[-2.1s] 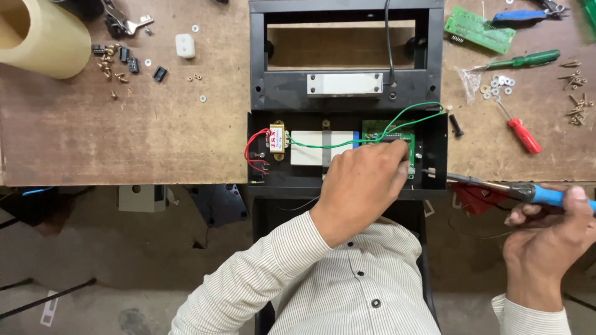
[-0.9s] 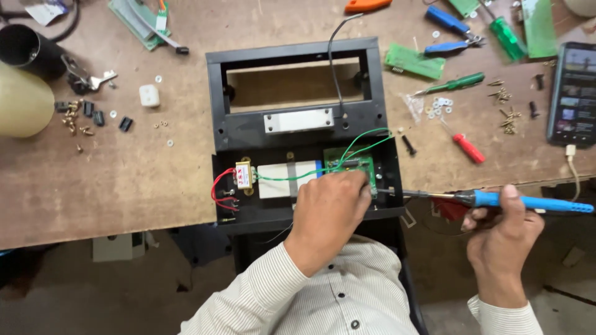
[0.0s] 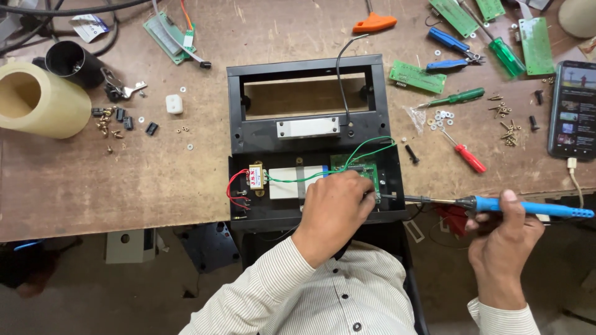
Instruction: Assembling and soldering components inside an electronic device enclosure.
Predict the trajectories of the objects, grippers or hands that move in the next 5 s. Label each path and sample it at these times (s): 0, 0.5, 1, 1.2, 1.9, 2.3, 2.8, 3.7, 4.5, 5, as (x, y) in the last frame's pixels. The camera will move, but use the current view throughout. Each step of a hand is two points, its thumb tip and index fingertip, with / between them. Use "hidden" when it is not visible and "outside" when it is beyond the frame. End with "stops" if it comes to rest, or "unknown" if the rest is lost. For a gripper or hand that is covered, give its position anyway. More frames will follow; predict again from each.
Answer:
blue-handled soldering iron: (486, 205) (483, 194) (480, 181) (477, 180) (481, 179) (512, 181) (442, 195) (426, 189) stops
pair of green wires: (342, 170) (342, 170) (342, 170) (342, 170) (339, 162) (322, 143) stops
left hand: (371, 195)/(366, 195) (370, 195)/(368, 192) (370, 194)/(365, 195) (371, 194)/(366, 194) (367, 190)/(361, 188) (312, 166)/(318, 156) (322, 173)/(321, 172) (321, 175)/(320, 173) (322, 175)/(320, 177) (322, 176)/(321, 179)
right hand: (509, 193)/(498, 204) (504, 180)/(494, 193) (500, 165)/(494, 182) (497, 163)/(487, 180) (503, 160)/(500, 178) (543, 189)/(533, 185) (454, 194)/(465, 200) (434, 184)/(441, 191) stops

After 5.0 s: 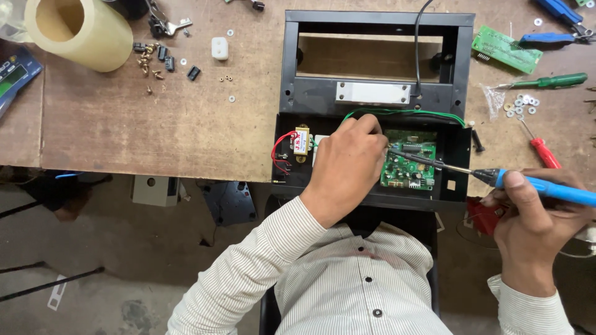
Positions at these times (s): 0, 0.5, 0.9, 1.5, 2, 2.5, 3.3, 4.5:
blue-handled soldering iron: (498, 178) (498, 177) (510, 177) (502, 169) (502, 169) (503, 169) (518, 173) (553, 200)
black metal electronics enclosure: (374, 108) (374, 108) (374, 108) (374, 108) (374, 108) (374, 108) (374, 108) (398, 100)
left hand: (379, 150)/(377, 153) (384, 133)/(379, 133) (373, 145)/(377, 138) (376, 153)/(372, 151) (377, 155)/(374, 151) (378, 154)/(375, 153) (374, 147)/(372, 139) (400, 136)/(402, 134)
right hand: (513, 174)/(518, 185) (513, 175)/(519, 185) (531, 178)/(535, 187) (521, 170)/(527, 174) (520, 169)/(524, 174) (523, 169)/(527, 172) (542, 179)/(539, 185) (575, 214)/(575, 209)

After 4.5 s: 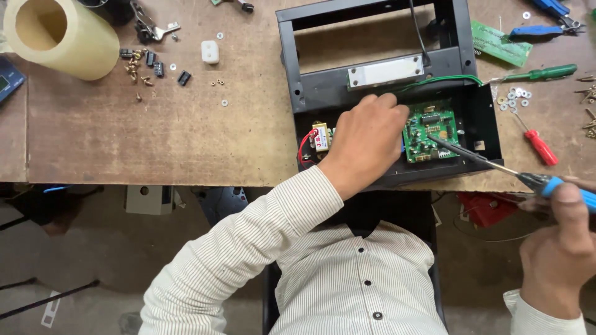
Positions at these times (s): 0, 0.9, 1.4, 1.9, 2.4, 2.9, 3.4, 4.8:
blue-handled soldering iron: (542, 185) (505, 186) (503, 185) (511, 189) (521, 180) (519, 175) (520, 169) outside
left hand: (392, 128)/(394, 125) (394, 127)/(394, 125) (397, 126)/(399, 121) (396, 121)/(399, 113) (399, 131)/(396, 127) (400, 130)/(397, 128) (404, 134)/(399, 132) (230, 240)/(234, 228)
right hand: (564, 198)/(563, 193) (514, 195)/(526, 196) (510, 199)/(524, 197) (520, 194)/(533, 198) (535, 185)/(544, 186) (530, 179)/(540, 181) (536, 175)/(541, 174) outside

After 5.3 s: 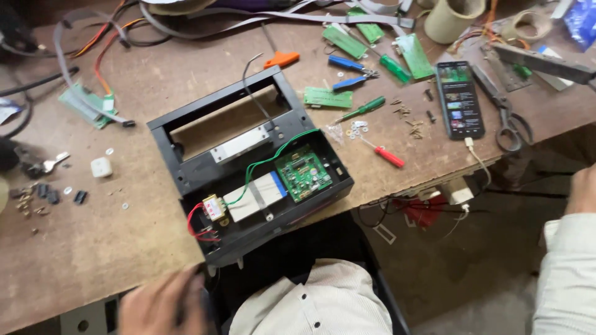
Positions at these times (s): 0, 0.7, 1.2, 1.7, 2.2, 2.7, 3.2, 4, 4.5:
pair of green wires: (261, 163) (261, 163) (216, 154) (255, 183) (157, 149) (200, 182) (166, 170) (248, 183) (232, 197)
left hand: (198, 276)/(190, 265) (216, 205)/(211, 194) (228, 182)/(221, 171) (252, 197)/(250, 187) (186, 153)/(178, 159) (154, 179)/(162, 175) (168, 125)/(167, 125) (233, 200)/(235, 200) (227, 197)/(227, 192)

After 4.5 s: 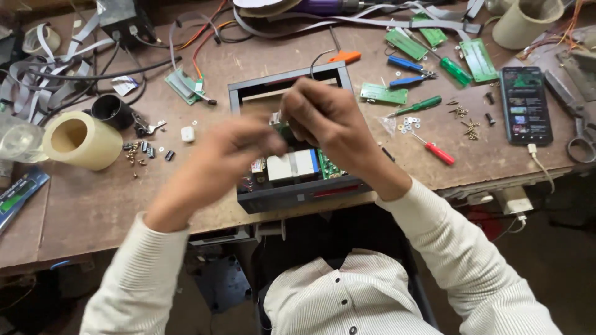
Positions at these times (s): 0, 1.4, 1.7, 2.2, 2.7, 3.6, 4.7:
pair of green wires: (284, 130) hidden (266, 130) (286, 107) (324, 100) (337, 128) (312, 146)
left hand: (278, 142)/(279, 140) (266, 103)/(267, 102) (257, 120)/(255, 107) (281, 107)/(271, 83) (319, 104)/(316, 95) (362, 119)/(359, 109) (352, 141)/(352, 126)
right hand: (284, 108)/(284, 121) (269, 143)/(269, 111) (282, 113)/(279, 112) (284, 122)/(298, 104) (334, 99)/(335, 87) (396, 132)/(418, 113) (378, 136)/(415, 111)

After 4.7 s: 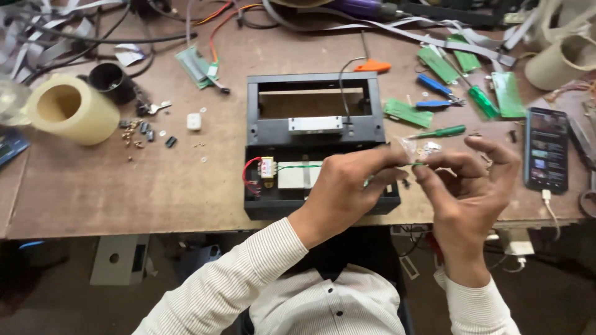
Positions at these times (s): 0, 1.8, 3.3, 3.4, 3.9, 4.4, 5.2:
blue-handled soldering iron: hidden hidden (458, 206) (459, 204) (457, 204) (469, 207) (471, 208)
pair of green wires: (349, 166) (320, 174) (324, 169) stops
left hand: (401, 171)/(404, 155) (365, 185)/(368, 186) stops

